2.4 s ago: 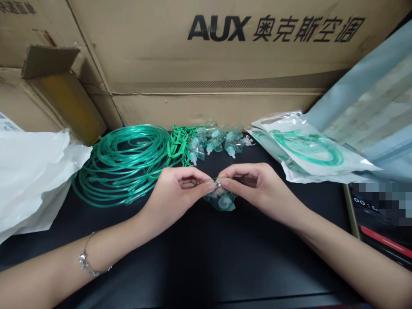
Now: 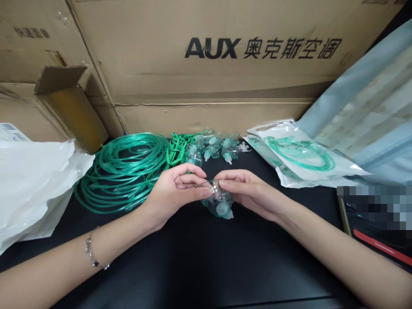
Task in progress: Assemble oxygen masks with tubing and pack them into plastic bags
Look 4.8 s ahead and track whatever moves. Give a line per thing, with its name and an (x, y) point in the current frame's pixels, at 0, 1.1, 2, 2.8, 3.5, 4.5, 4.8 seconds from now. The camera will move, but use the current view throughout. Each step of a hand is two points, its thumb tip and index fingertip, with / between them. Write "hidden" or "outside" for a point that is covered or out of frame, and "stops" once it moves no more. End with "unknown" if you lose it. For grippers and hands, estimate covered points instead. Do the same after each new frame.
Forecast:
clear green oxygen mask: (219, 201) (217, 199) (221, 207) (217, 182) (216, 189) (210, 192) (210, 192)
left hand: (214, 191)/(205, 177) (214, 192)/(211, 188) (209, 205)/(208, 195) (219, 195)/(213, 177) (214, 197)/(208, 185) (184, 242)/(192, 197) (186, 239)/(193, 198)
right hand: (216, 182)/(214, 187) (215, 183)/(214, 186) (223, 186)/(221, 191) (222, 167)/(212, 168) (219, 188)/(218, 189) (235, 229)/(225, 196) (235, 230)/(225, 197)

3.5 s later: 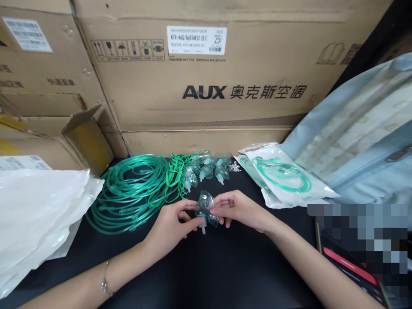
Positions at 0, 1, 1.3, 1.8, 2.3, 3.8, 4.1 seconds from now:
left hand: (205, 219)/(201, 207) (179, 260)/(187, 219) (181, 257)/(187, 220) (181, 257)/(187, 222) (181, 257)/(187, 222) (180, 213)/(189, 201) (182, 206)/(186, 209)
right hand: (208, 213)/(208, 212) (223, 248)/(215, 217) (223, 248)/(215, 218) (222, 248)/(215, 219) (224, 250)/(216, 221) (226, 244)/(219, 223) (225, 212)/(218, 204)

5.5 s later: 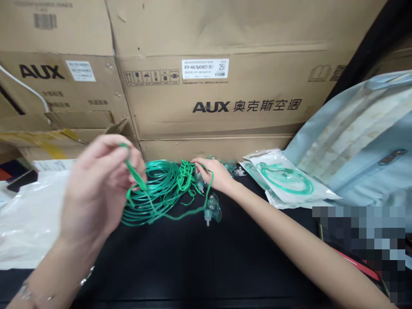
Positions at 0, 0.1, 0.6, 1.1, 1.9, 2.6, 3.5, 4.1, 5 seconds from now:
clear green oxygen mask: (212, 209) (212, 209) (212, 209) (212, 209) (208, 193) (208, 195) (209, 197) (208, 199) (203, 202)
green elastic strap: (182, 231) (180, 237) (206, 223) (202, 220) (207, 221) (209, 221) (210, 220) (204, 220) (205, 216)
right hand: (196, 165)/(191, 164) (200, 170)/(195, 165) (211, 201)/(204, 200) (209, 206)/(207, 186) (227, 182)/(217, 178) (219, 190)/(219, 190) (215, 196)/(218, 191) (217, 197)/(218, 196) (218, 193)/(220, 196)

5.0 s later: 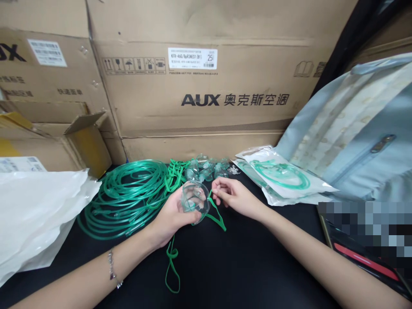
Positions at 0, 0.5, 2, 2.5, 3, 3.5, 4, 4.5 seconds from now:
clear green oxygen mask: (194, 201) (193, 200) (216, 196) (208, 188) (212, 192) (210, 190) (206, 195) (206, 197)
green elastic strap: (196, 218) (198, 219) (204, 222) (207, 205) (199, 200) (200, 211) (203, 227) (202, 216)
left hand: (206, 215)/(203, 194) (206, 213)/(202, 192) (196, 234)/(176, 239) (195, 205)/(193, 219) (181, 178)/(188, 169) (194, 190)/(195, 177) (194, 192)/(195, 195) (190, 188)/(188, 187)
right hand: (212, 191)/(214, 194) (211, 193)/(212, 195) (220, 183)/(222, 184) (217, 174)/(212, 178) (216, 175)/(209, 179) (215, 174)/(210, 174) (211, 181)/(205, 180) (211, 181)/(205, 182)

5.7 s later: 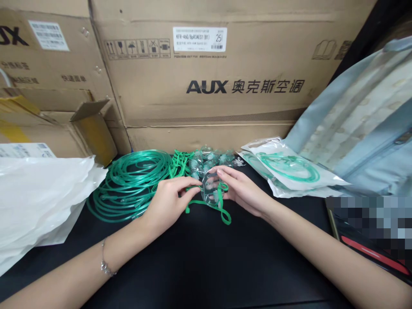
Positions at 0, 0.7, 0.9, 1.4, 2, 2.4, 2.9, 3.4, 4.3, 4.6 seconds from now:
clear green oxygen mask: (212, 188) (210, 191) (209, 192) (212, 192) (211, 191) (215, 195) (215, 193) (214, 200) (218, 196) (222, 184)
green elastic strap: (211, 205) (219, 203) (216, 206) (211, 208) (208, 208) (212, 213) (214, 209) (216, 210) (208, 220) (219, 218)
left hand: (199, 189)/(202, 189) (194, 192)/(193, 201) (193, 193)/(191, 201) (197, 196)/(201, 190) (203, 193)/(198, 192) (207, 202)/(203, 197) (203, 197)/(201, 199) (201, 190)/(200, 195) (190, 184)/(192, 189) (193, 188)/(194, 188)
right hand: (215, 170)/(210, 174) (214, 171)/(209, 175) (212, 174)/(208, 176) (212, 173)/(208, 174) (213, 174)/(209, 175) (214, 175)/(208, 176) (217, 172)/(211, 175) (219, 176)/(214, 182) (222, 173)/(217, 179) (226, 166)/(221, 169)

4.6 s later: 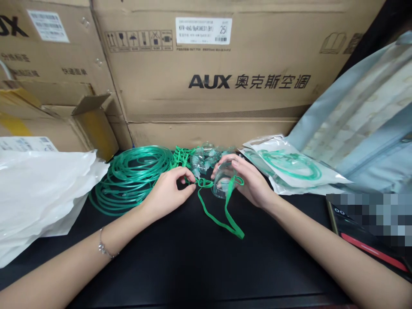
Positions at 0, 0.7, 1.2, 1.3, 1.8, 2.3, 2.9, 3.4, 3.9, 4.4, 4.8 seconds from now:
clear green oxygen mask: (224, 180) (222, 179) (236, 174) (239, 173) (228, 183) (231, 185) (211, 195) stops
green elastic strap: (220, 213) (229, 212) (203, 178) (203, 178) (204, 185) (204, 189) (189, 198) (197, 189) stops
left hand: (195, 183)/(195, 183) (206, 182)/(198, 195) (192, 177)/(186, 180) (189, 179)/(184, 180) (207, 195)/(204, 192) (200, 196)/(195, 197) (205, 196)/(202, 195) (197, 187)/(194, 195) (191, 216)/(192, 191) (192, 215)/(192, 192) (192, 215)/(194, 195)
right hand: (228, 162)/(223, 165) (225, 164)/(220, 166) (233, 156)/(230, 163) (235, 156)/(232, 162) (223, 161)/(220, 168) (222, 163)/(221, 174) (212, 176)/(211, 180) (222, 189)/(215, 179) (229, 209)/(220, 192) unknown

